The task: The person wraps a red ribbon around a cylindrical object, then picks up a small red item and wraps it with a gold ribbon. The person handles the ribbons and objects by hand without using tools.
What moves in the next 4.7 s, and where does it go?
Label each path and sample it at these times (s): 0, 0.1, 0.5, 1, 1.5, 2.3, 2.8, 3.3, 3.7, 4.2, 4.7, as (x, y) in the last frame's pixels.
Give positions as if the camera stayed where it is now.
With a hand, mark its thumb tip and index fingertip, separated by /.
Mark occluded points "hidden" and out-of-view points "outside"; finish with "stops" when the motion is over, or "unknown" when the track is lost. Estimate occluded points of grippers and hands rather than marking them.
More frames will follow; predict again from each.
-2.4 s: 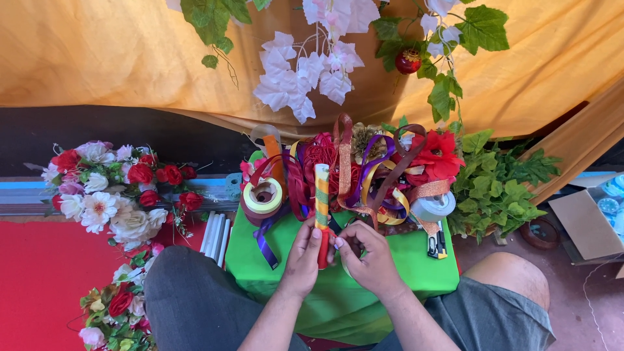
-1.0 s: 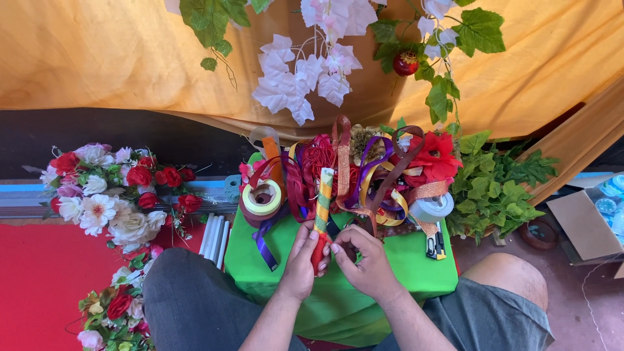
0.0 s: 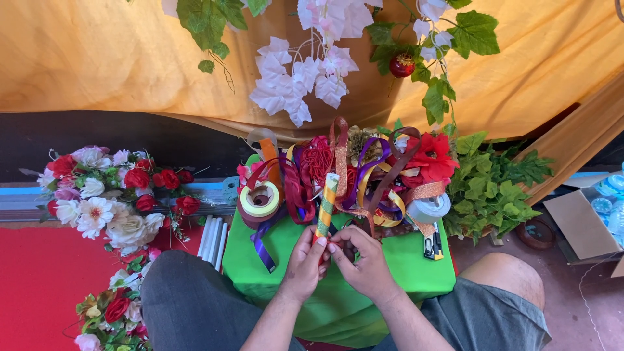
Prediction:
ribbon-wrapped tube, red with green and gold stripes: (325, 220) (324, 220) (327, 221) (327, 220) (325, 220) (325, 224) (323, 220) (325, 222) (324, 224) (330, 223) (342, 230)
left hand: (325, 237)/(327, 239) (324, 237)/(328, 239) (328, 239)/(330, 243) (327, 239)/(331, 242) (323, 238)/(328, 243) (323, 239)/(330, 243) (322, 237)/(327, 242) (322, 236)/(334, 230) (317, 236)/(326, 235) (320, 238)/(331, 227) (337, 249)/(339, 230)
right hand: (330, 246)/(332, 245) (330, 247)/(332, 245) (334, 246)/(335, 247) (332, 248)/(333, 249) (329, 248)/(330, 248) (333, 244)/(335, 248) (330, 249)/(331, 250) (333, 243)/(336, 245) (331, 246)/(334, 248) (338, 240)/(338, 235) (339, 240)/(335, 229)

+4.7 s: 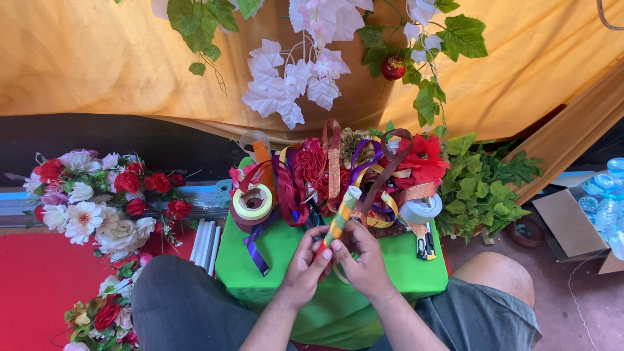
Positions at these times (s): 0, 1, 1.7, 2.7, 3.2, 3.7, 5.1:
ribbon-wrapped tube, red with green and gold stripes: (335, 231) (313, 225) (314, 224) (314, 227) (318, 223) (312, 219) (305, 218)
left hand: (331, 251)/(332, 231) (318, 245)/(315, 229) (319, 242)/(324, 241) (313, 240)/(326, 239) (325, 248)/(311, 231) (315, 239)/(310, 228) (298, 235)/(305, 224)
right hand: (332, 241)/(329, 230) (320, 253)/(321, 247) (326, 248)/(327, 249) (328, 247)/(331, 249) (316, 257)/(324, 230) (316, 260)/(323, 231) (307, 273)/(319, 239)

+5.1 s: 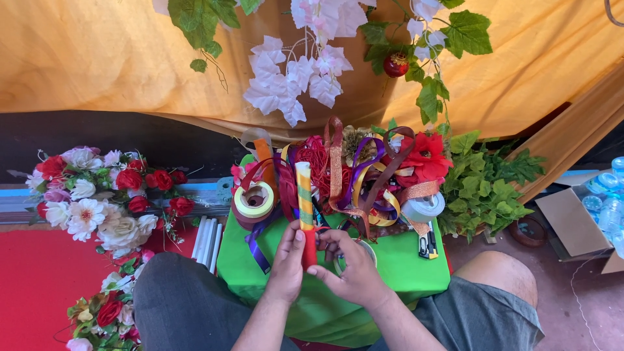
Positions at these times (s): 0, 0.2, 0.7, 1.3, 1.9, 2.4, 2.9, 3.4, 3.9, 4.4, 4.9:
ribbon-wrapped tube, red with green and gold stripes: (306, 216) (317, 217) (316, 212) (309, 207) (316, 210) (325, 215) (325, 215) (303, 260) (307, 250) stops
left hand: (300, 233)/(307, 222) (307, 234)/(325, 224) (317, 242)/(314, 227) (305, 235)/(310, 219) (313, 239)/(316, 222) (328, 247)/(319, 228) (327, 255)/(319, 232) (211, 222)/(212, 212) (218, 221)/(216, 212) (256, 227)/(271, 223) (289, 235)/(300, 239)
right hand: (308, 271)/(320, 238) (311, 263)/(321, 232) (332, 249)/(324, 229) (313, 271)/(320, 229) (328, 248)/(330, 227) (337, 241)/(336, 237) (317, 263)/(317, 237) (327, 292)/(323, 272) (319, 280)/(319, 257) (307, 274)/(319, 259) (338, 248)/(340, 250)

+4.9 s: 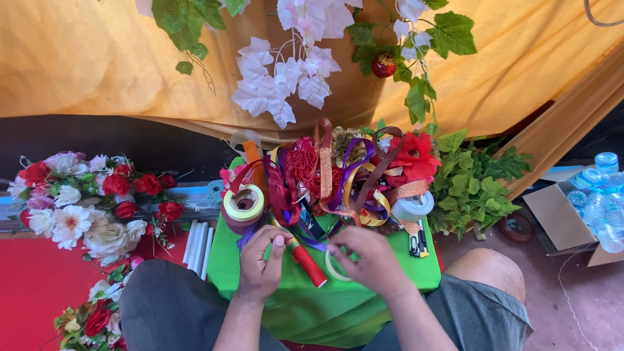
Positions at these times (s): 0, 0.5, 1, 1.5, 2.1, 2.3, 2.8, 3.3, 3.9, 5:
left hand: (280, 237)/(292, 240) (284, 236)/(292, 232) (283, 235)/(289, 230) (282, 233)/(290, 227) (281, 234)/(290, 231) stops
right hand: (330, 249)/(332, 251) (430, 198)/(432, 194) (389, 210)/(390, 199) (361, 223)/(362, 205) (374, 214)/(373, 202) (400, 206)/(401, 198) (411, 207)/(409, 186) (428, 204)/(429, 180) (406, 209)/(397, 195) (370, 218)/(363, 210)

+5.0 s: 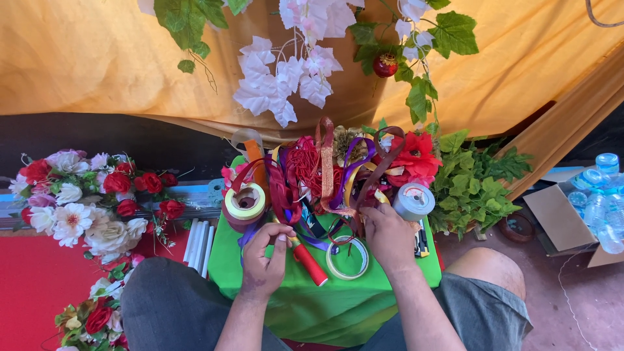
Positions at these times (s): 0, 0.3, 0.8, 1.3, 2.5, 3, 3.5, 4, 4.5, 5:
small shiny red and gold item: hidden hidden hidden (378, 195) (322, 240) (319, 241) (321, 238) stops
left hand: (283, 234)/(292, 232) (285, 235)/(293, 232) (284, 235)/(293, 234) (288, 237)/(298, 235) (317, 245)/(311, 233) (317, 246)/(314, 236) (317, 243)/(309, 230) (320, 244)/(307, 229) stops
right hand: (370, 218)/(363, 210) (364, 216)/(359, 211) (368, 214)/(365, 212) (385, 203)/(385, 199) (332, 248)/(329, 236) (326, 246)/(324, 238) (329, 242)/(330, 236) (325, 241)/(325, 238) (329, 243)/(330, 245) (326, 244)/(328, 243)

